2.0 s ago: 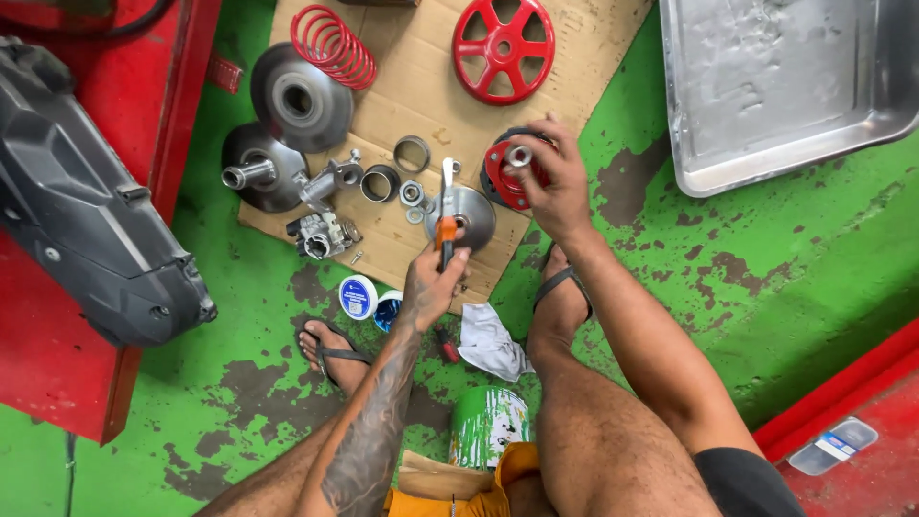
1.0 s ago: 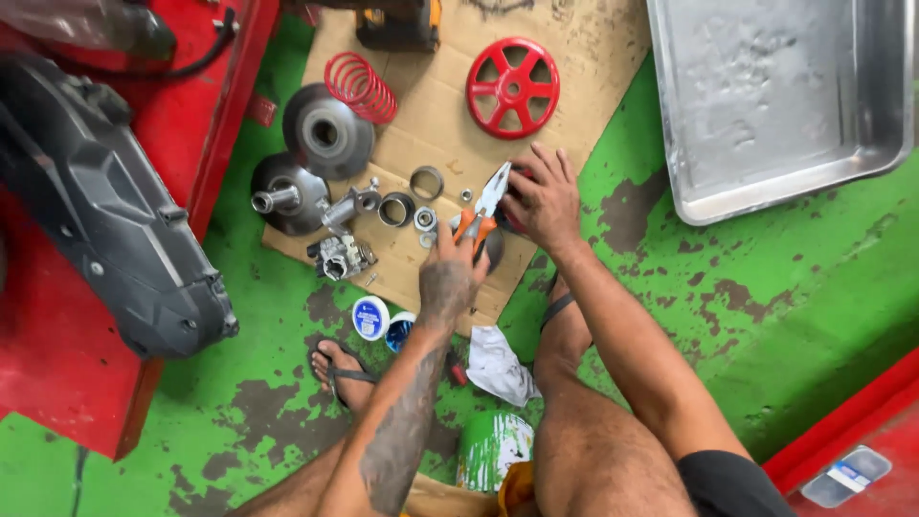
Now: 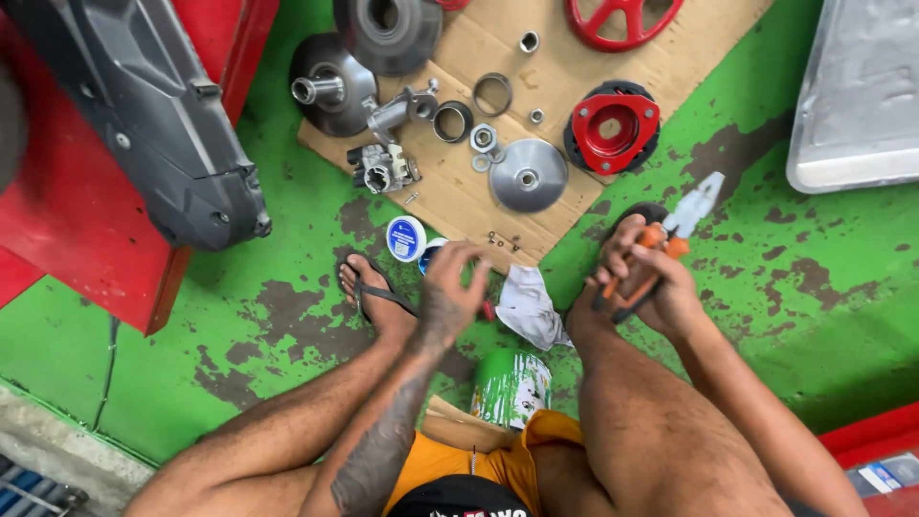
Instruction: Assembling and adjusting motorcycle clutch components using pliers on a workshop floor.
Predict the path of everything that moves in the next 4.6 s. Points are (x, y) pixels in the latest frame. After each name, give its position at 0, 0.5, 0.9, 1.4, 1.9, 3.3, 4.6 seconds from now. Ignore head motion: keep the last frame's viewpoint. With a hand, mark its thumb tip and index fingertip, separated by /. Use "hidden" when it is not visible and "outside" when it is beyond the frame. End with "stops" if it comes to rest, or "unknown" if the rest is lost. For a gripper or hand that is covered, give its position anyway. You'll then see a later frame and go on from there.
orange-handled pliers: (662, 241) (632, 266) (633, 253) (634, 263) (633, 264) (620, 255) (637, 239)
left hand: (485, 267)/(484, 257) (253, 166)/(246, 159) outside outside (212, 57)/(224, 45) (453, 200)/(449, 200) (636, 264)/(639, 273)
right hand: (632, 249)/(621, 239) (602, 272)/(603, 266) (609, 252)/(606, 248) (611, 264)/(639, 229) (622, 270)/(626, 265) (588, 258)/(585, 266) (609, 212)/(625, 167)

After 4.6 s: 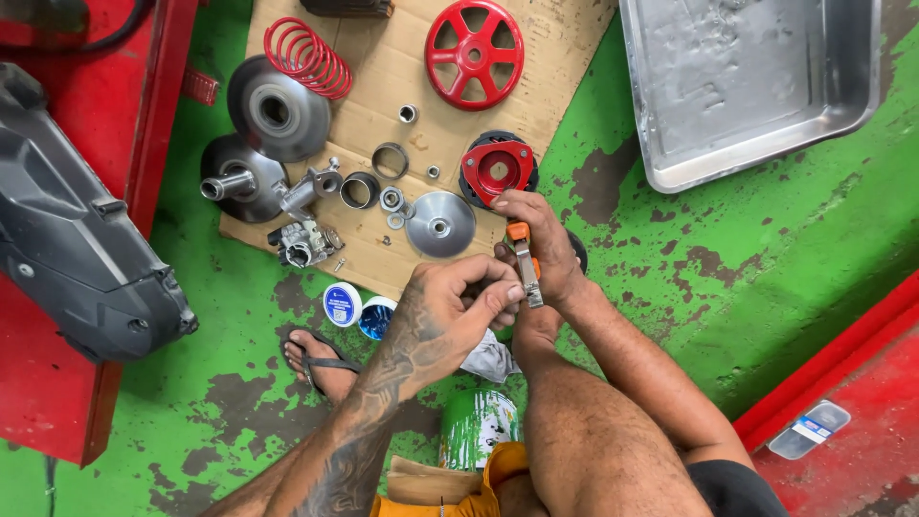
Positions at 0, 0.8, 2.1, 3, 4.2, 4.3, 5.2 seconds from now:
orange-handled pliers: (526, 261) (531, 264) (555, 277) (554, 286) (560, 185) (556, 187) (398, 190)
left hand: (515, 284)/(522, 290) (517, 291)/(521, 300) (543, 307)/(551, 309) (544, 314)/(542, 329) (466, 162)/(463, 166) (461, 164)/(461, 163) (371, 175)/(383, 150)
right hand: (498, 243)/(501, 204) (496, 242)/(506, 212) (515, 250)/(527, 235) (520, 260)/(524, 245) (537, 210)/(537, 191) (534, 209)/(536, 193) (488, 168)/(468, 139)

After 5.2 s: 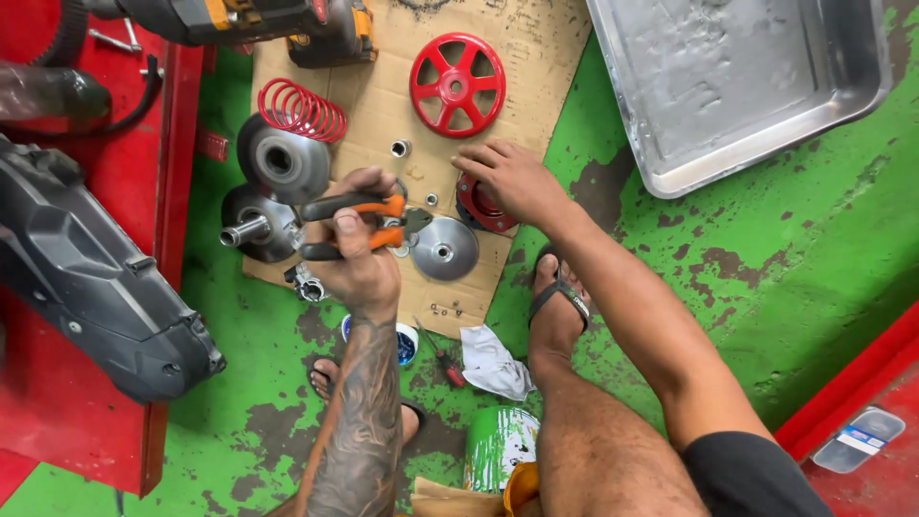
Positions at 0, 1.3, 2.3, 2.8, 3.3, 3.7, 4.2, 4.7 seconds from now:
orange-handled pliers: (373, 224) (508, 193) (507, 183) (496, 178) (562, 306) (566, 313) (566, 296) (531, 261)
red and black clutch shoe assembly: (488, 201) (507, 196) (505, 198) (506, 198) (496, 195) stops
left hand: (344, 213)/(357, 188) (510, 206)/(532, 141) (502, 192)/(547, 132) (506, 180)/(534, 146) (464, 344)/(463, 334) (403, 269)/(401, 265) (400, 275)/(397, 268) (513, 303)/(515, 297)
right hand: (482, 186)/(458, 161) (501, 188)/(504, 156) (502, 180)/(504, 152) (500, 189)/(512, 152) (552, 298)/(533, 282) (557, 331)/(536, 300) (535, 331)/(520, 310) (511, 243)/(507, 216)

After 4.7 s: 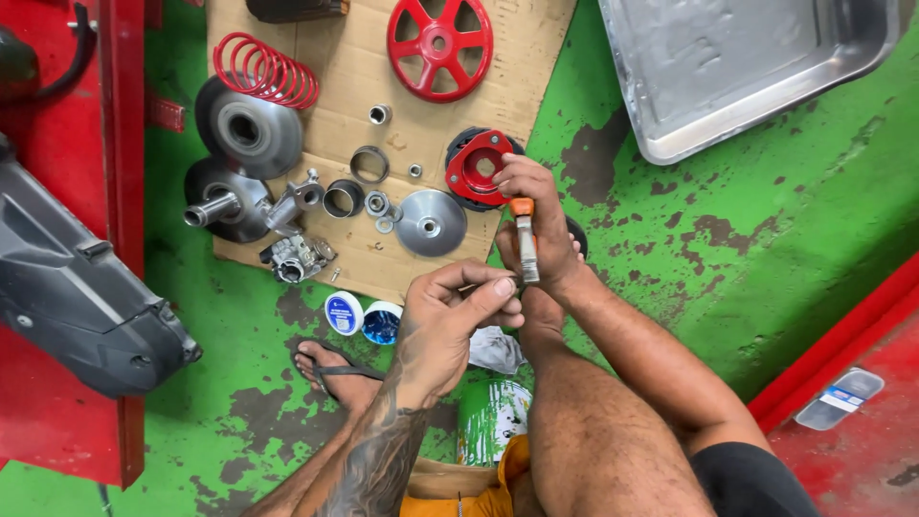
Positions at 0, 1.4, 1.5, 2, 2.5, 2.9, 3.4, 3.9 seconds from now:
orange-handled pliers: (526, 237) (543, 253) (547, 256) (580, 234) (638, 237) (610, 251) (559, 254) (524, 256)
tiny metal circlip: hidden hidden hidden hidden (374, 243) (380, 243) (437, 244) (519, 294)
left hand: (509, 283)/(510, 276) (536, 286)/(540, 279) (536, 286)/(539, 281) (451, 262)/(457, 257) (403, 266)/(401, 257) (388, 250)/(380, 241) (434, 256)/(441, 247) (517, 293)/(500, 242)
right hand: (504, 218)/(500, 189) (515, 221)/(515, 222) (512, 225)/(515, 231) (536, 222)/(540, 210) (597, 249)/(615, 220) (576, 266)/(587, 234) (527, 239)/(525, 224) (490, 246)/(489, 196)

